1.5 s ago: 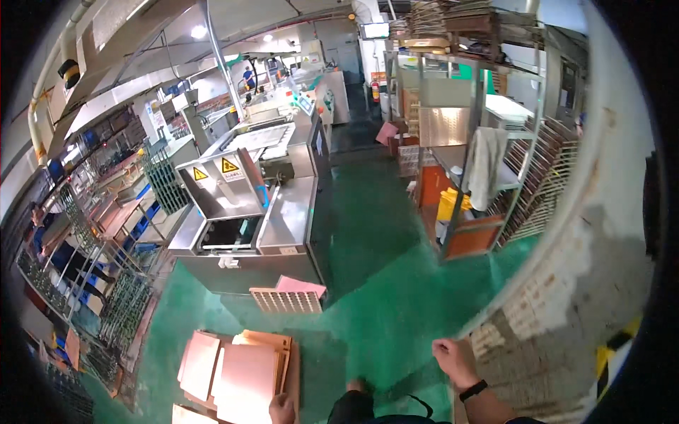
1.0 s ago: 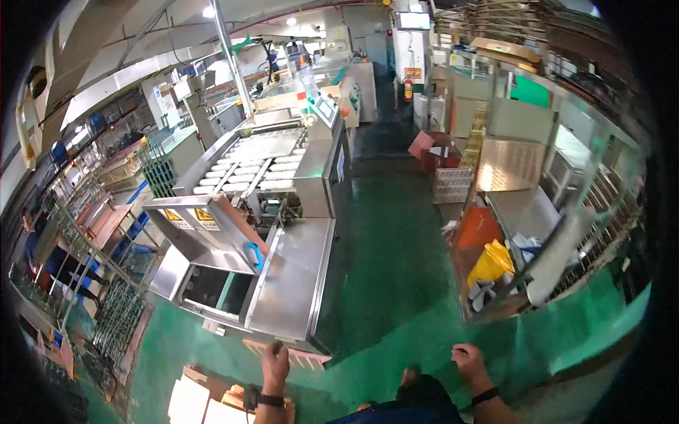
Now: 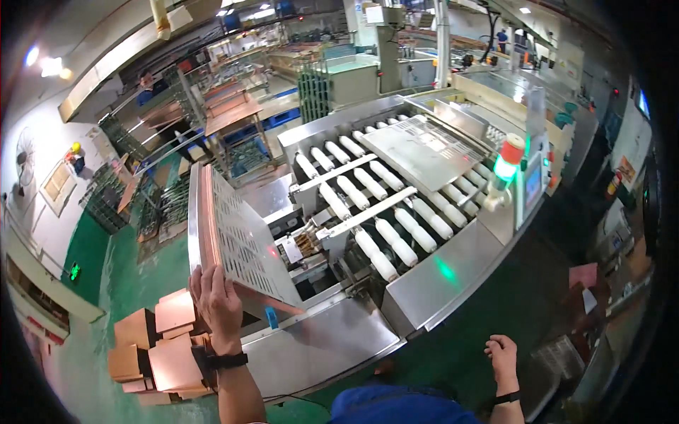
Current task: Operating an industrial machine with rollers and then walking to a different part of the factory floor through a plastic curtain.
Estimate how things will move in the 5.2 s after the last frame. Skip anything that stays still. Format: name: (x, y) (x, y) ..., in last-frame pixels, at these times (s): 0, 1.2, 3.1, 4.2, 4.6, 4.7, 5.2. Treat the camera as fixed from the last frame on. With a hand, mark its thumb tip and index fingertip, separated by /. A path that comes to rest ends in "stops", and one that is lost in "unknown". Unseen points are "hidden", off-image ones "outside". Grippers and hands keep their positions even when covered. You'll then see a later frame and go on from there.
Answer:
slotted copper-edged circuit panel: (250, 242) (250, 242) (250, 242) (250, 242) (250, 242) (250, 242) (271, 224)
right hand: (492, 343)/(490, 340) (462, 261)/(458, 259) (454, 255)/(453, 255) (455, 255)/(458, 257) (451, 265)/(452, 264) (462, 263)/(462, 261) (472, 257)/(469, 255)

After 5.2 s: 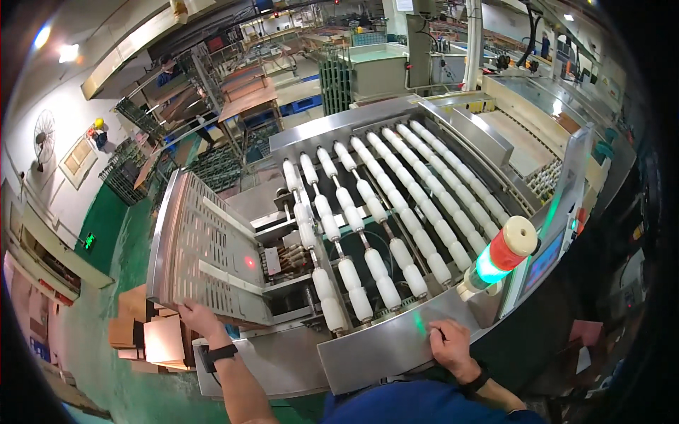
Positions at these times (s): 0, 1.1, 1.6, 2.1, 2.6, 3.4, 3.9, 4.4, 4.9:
slotted copper-edged circuit panel: (217, 254) (447, 185) stops
left hand: (183, 298)/(186, 296) (178, 308)/(160, 294) (181, 308)/(166, 294) (184, 293)/(189, 293) (173, 301)/(174, 303) (181, 303)/(179, 303) (183, 300)/(182, 299) (174, 292)/(167, 289) (174, 297)/(166, 295)

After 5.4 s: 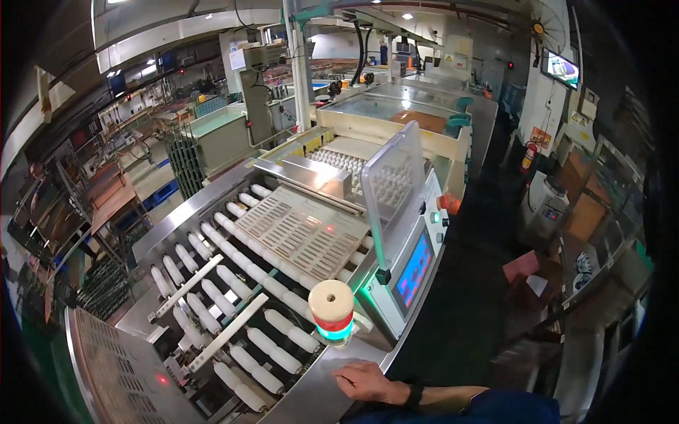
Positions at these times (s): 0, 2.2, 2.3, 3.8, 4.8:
left hand: outside outside outside (123, 401)/(120, 400) outside

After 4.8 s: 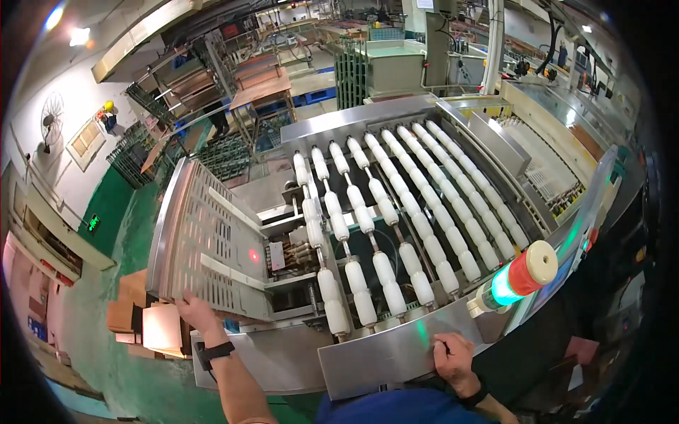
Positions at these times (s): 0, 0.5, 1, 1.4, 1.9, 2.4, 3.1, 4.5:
slotted copper-edged circuit panel: (221, 246) (231, 231) (282, 226) stops
slotted copper-edged circuit panel: hidden (189, 247) (189, 247) (189, 247) (210, 240) (244, 232) (235, 239) (227, 245)
left hand: (183, 291)/(187, 290) (209, 280)/(209, 283) (192, 298)/(173, 285) (181, 307)/(163, 294) (189, 289)/(177, 285) (194, 289)/(188, 286) (184, 294)/(180, 292) (180, 295)/(175, 292)

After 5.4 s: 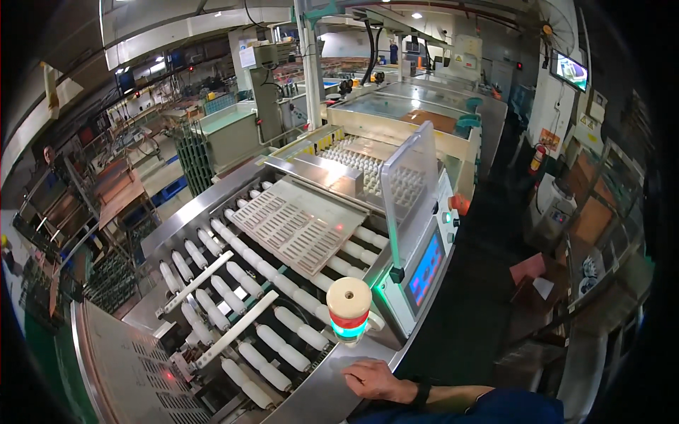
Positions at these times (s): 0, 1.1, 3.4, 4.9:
left hand: (134, 422)/(126, 421) outside (129, 397)/(131, 399) (141, 419)/(141, 416)

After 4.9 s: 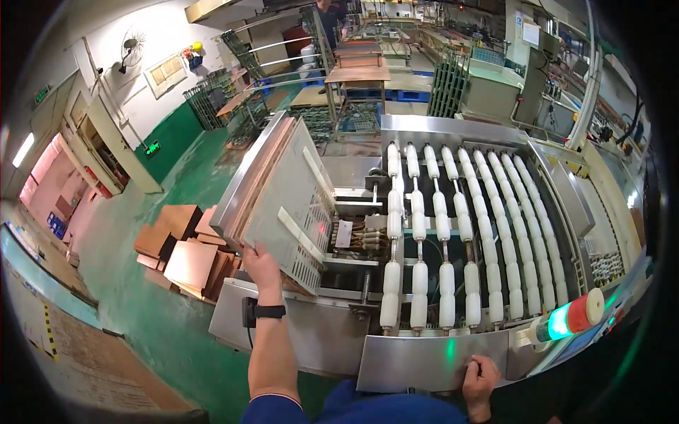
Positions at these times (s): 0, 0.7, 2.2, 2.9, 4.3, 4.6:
slotted copper-edged circuit panel: (291, 207) (365, 209) (536, 235) stops
left hand: (257, 240)/(259, 237) (379, 264)/(374, 245) (251, 235)/(249, 243) (243, 232)/(240, 231) (233, 228)/(227, 226) (235, 229)/(230, 227)

